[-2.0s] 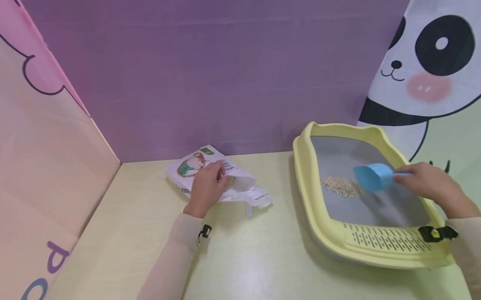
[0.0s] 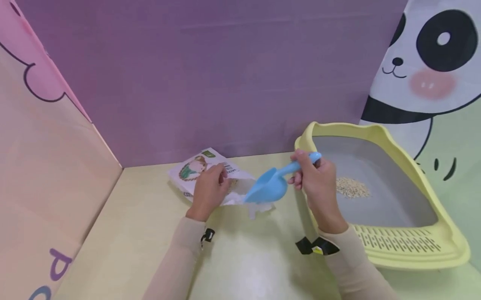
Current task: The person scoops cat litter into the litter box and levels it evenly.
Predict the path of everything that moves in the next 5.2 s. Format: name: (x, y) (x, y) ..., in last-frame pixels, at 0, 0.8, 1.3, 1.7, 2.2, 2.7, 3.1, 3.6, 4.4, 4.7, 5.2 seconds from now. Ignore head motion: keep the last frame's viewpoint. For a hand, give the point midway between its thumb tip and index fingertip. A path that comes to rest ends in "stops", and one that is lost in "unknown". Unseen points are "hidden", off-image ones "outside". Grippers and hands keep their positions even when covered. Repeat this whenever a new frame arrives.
blue plastic scoop: (275, 183) (249, 189) (245, 188) (245, 188) (246, 188) (244, 190) (243, 190) stops
right hand: (296, 154) (260, 178) (253, 181) (254, 181) (255, 183) (253, 184) (250, 185) (247, 187) (246, 198) (247, 200) (250, 196)

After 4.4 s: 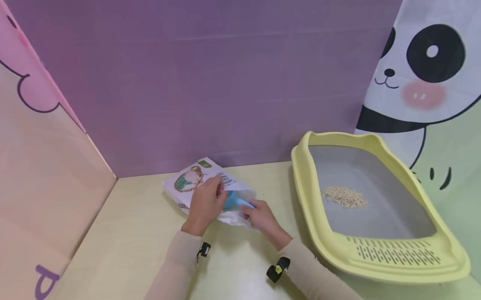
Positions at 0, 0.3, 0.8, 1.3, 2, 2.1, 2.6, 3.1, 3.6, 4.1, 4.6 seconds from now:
right hand: (243, 208) (243, 210) (247, 206) (248, 205) (250, 201) (250, 201) (252, 200) (253, 200) (254, 201) (255, 202) (250, 210)

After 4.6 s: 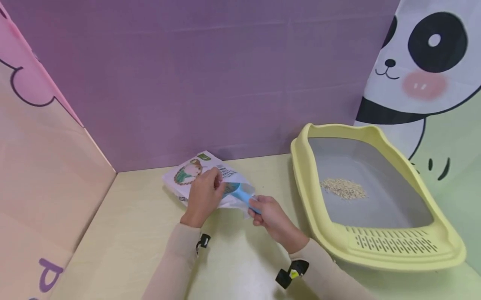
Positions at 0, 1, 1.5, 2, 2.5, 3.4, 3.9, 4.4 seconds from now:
blue plastic scoop: (240, 193) (251, 201) (258, 206) (284, 180) (327, 150) (358, 140) (355, 151) (352, 161)
right hand: (250, 203) (271, 224) (288, 223) (319, 199) (368, 164) (394, 137) unknown

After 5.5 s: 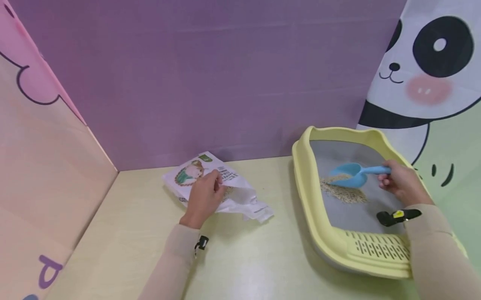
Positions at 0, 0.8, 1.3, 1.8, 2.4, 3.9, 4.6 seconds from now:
blue plastic scoop: (355, 175) (371, 173) (383, 173) (378, 173) (372, 174) (311, 151) (254, 192)
right hand: (381, 166) (392, 162) (397, 160) unknown

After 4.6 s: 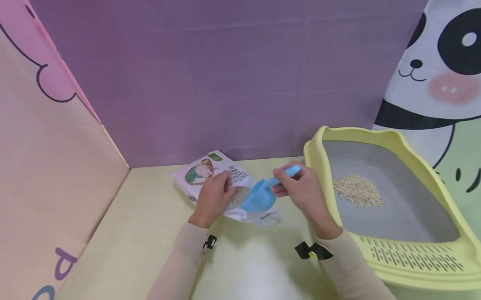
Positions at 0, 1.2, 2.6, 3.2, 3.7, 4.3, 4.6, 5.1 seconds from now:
blue plastic scoop: (264, 193) (258, 201) (248, 197) (244, 201) stops
right hand: (277, 173) (262, 191) (251, 195) (248, 199) (251, 209) (253, 213) stops

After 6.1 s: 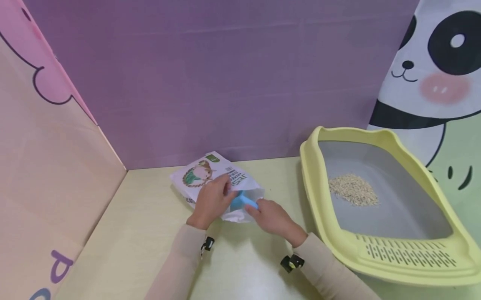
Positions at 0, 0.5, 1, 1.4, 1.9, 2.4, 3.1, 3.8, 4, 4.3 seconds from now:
blue plastic scoop: (241, 201) (242, 200) (243, 199) (243, 199) (244, 201) (245, 201) (245, 200) (248, 199) stops
right hand: (250, 212) (251, 211) (253, 210) (254, 209) (254, 213) (255, 210) (255, 210) (260, 211) (262, 213) (265, 217)

